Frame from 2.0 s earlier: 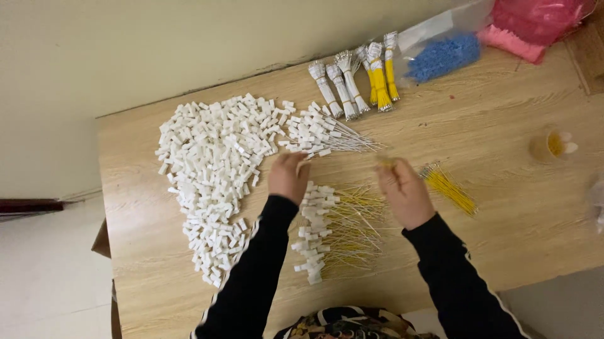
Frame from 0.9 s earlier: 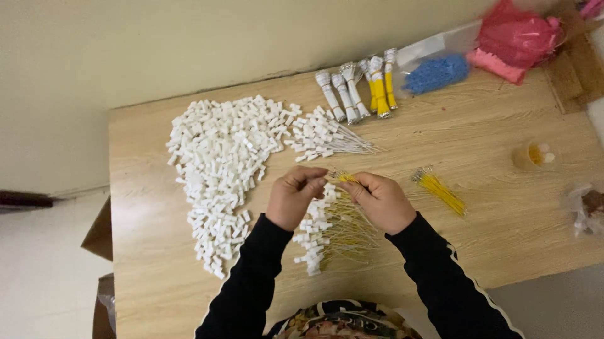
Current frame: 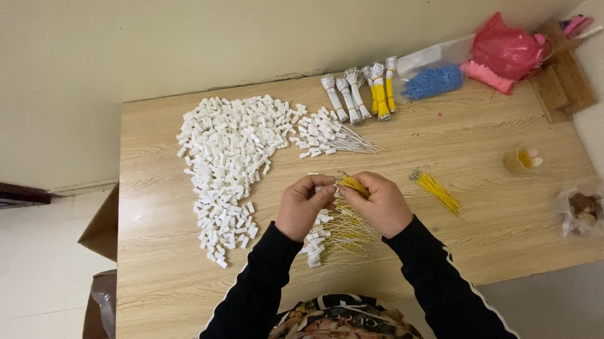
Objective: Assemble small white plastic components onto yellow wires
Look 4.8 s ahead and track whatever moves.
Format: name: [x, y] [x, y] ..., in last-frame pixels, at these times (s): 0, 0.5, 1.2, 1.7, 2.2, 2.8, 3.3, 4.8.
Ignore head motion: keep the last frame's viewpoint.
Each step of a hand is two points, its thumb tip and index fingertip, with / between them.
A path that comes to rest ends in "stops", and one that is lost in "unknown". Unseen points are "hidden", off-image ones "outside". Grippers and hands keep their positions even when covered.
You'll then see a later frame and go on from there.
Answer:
small bunch of yellow wires: [351, 183] [355, 186] [351, 177] [347, 182] [349, 183] [348, 185] [345, 184] [371, 158]
left hand: [334, 188]/[333, 183] [323, 181]/[328, 174] [321, 178]/[328, 173] [321, 176]/[327, 175] [324, 176]/[328, 178] [324, 177]/[328, 180] [323, 178]/[327, 179] [309, 159]/[305, 153]
right hand: [345, 191]/[346, 189] [344, 193]/[349, 190] [347, 189]/[349, 184] [339, 190]/[343, 186] [344, 189]/[349, 183] [339, 189]/[345, 185] [338, 188]/[342, 183] [371, 164]/[369, 168]

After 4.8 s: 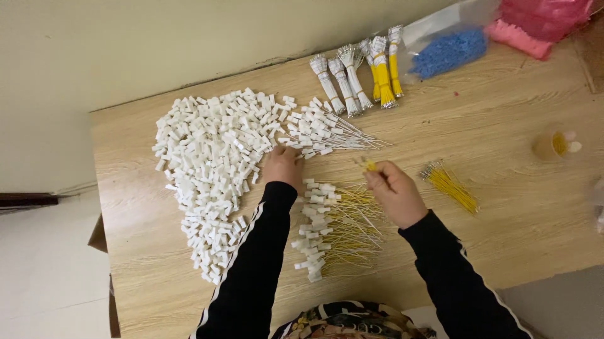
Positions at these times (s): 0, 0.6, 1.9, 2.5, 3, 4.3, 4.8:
small bunch of yellow wires: [371, 167] [342, 195] [340, 209] [337, 205] [337, 212] stops
white plastic connector with wire: hidden [307, 200] [314, 209] [316, 211] [317, 215] [322, 220] [321, 215]
left hand: [302, 161]/[297, 154] [313, 201]/[312, 192] [308, 207]/[310, 198] [298, 205]/[307, 194] [307, 214]/[308, 192] [317, 220]/[316, 204] [315, 215]/[313, 200]
right hand: [371, 176]/[369, 178] [338, 202]/[340, 205] [329, 219]/[333, 213] [330, 217]/[333, 210] [333, 221]/[337, 215] [336, 223]/[338, 214] [332, 217]/[336, 209]

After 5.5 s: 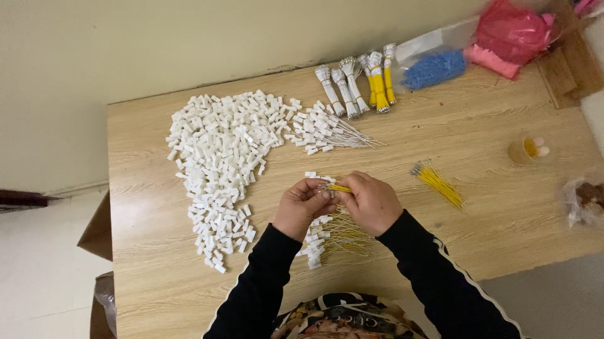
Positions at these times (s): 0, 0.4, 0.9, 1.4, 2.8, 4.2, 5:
small bunch of yellow wires: [340, 188] [355, 184] [394, 150] [392, 156] [347, 194] [342, 192] [380, 161]
white plastic connector with wire: hidden hidden hidden hidden [322, 192] [327, 193] [315, 170]
left hand: [328, 194]/[326, 184] [321, 164]/[318, 155] [289, 140]/[290, 131] [287, 136]/[287, 131] [309, 195]/[319, 188] [319, 196]/[325, 191] [288, 142]/[289, 138]
right hand: [339, 193]/[339, 189] [354, 187]/[351, 185] [387, 153]/[383, 149] [376, 159]/[375, 152] [334, 199]/[337, 194] [334, 201]/[337, 193] [373, 165]/[368, 155]

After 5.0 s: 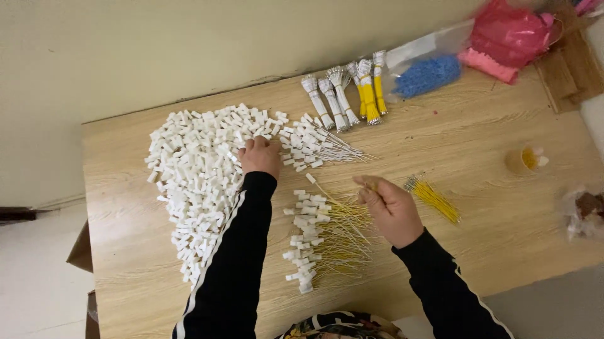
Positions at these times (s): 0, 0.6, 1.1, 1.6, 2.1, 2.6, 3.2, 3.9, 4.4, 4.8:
small bunch of yellow wires: [371, 187] [368, 201] [326, 244] [337, 243] [334, 239] [330, 226] [344, 184] [364, 168] [358, 174] [336, 195]
white plastic connector with wire: hidden [269, 152] [294, 241] [301, 241] [305, 238] [314, 231] [327, 192] [327, 192] [327, 192] hidden
white plastic connector with wire: hidden hidden hidden hidden hidden hidden hidden hidden [300, 142] [308, 198]
left hand: [276, 157]/[278, 152] [269, 158]/[267, 151] [285, 237]/[295, 223] [290, 236]/[302, 227] [295, 233]/[306, 222] [307, 228]/[312, 221] [294, 179]/[292, 173] [295, 152]/[296, 140] [302, 149]/[301, 140] [309, 199]/[310, 189]
right hand: [363, 192]/[358, 181] [347, 208]/[348, 205] [312, 250]/[314, 246] [322, 250]/[325, 246] [320, 244]/[320, 240] [323, 232]/[325, 227] [342, 189]/[343, 189] [359, 176]/[363, 171] [355, 179]/[352, 182] [333, 203]/[333, 202]

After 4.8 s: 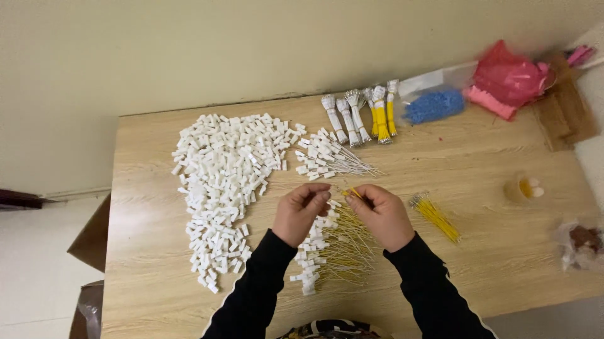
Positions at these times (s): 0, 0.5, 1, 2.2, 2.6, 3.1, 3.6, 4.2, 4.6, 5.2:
small bunch of yellow wires: [352, 192] [347, 208] [344, 215] [353, 217] [353, 210] [348, 209] [346, 210] [364, 190] [370, 186] [364, 196]
white plastic connector with wire: [326, 194] [323, 210] [322, 217] [323, 219] [324, 212] [326, 214] [330, 214] hidden hidden hidden
left hand: [327, 195]/[328, 187] [322, 210]/[324, 207] [317, 213]/[319, 215] [315, 213]/[322, 209] [316, 208]/[322, 204] [318, 208]/[323, 205] [324, 209]/[326, 207] [320, 167]/[323, 159] [302, 159]/[303, 148] [305, 161]/[304, 156]
right hand: [349, 199]/[349, 199] [341, 213]/[338, 217] [331, 221]/[332, 218] [341, 223]/[343, 220] [341, 216]/[345, 215] [335, 217]/[338, 213] [338, 217]/[343, 219] [365, 194]/[361, 193] [368, 191]/[365, 184] [363, 202]/[359, 197]

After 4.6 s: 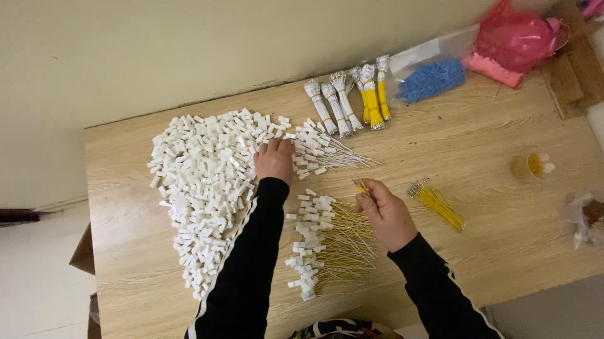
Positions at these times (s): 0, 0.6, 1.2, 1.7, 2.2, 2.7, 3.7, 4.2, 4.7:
small bunch of yellow wires: [362, 188] [357, 201] [332, 220] [334, 225] [341, 236] [340, 239] [335, 223] [343, 214] [376, 191]
white plastic connector with wire: hidden hidden [308, 224] [311, 230] [308, 231] [309, 236] [316, 228] hidden hidden
left hand: [289, 156]/[289, 144] [293, 157]/[291, 152] [306, 224]/[307, 214] [305, 229]/[313, 227] [297, 227]/[306, 223] [298, 222]/[312, 225] [308, 216]/[311, 221] [319, 195]/[314, 189] [315, 174]/[315, 166]
right hand: [361, 195]/[357, 185] [356, 208]/[352, 202] [330, 226]/[328, 225] [331, 230]/[328, 230] [327, 240]/[326, 231] [324, 247]/[328, 241] [325, 232]/[331, 234] [346, 220]/[347, 227] [371, 197]/[365, 188]

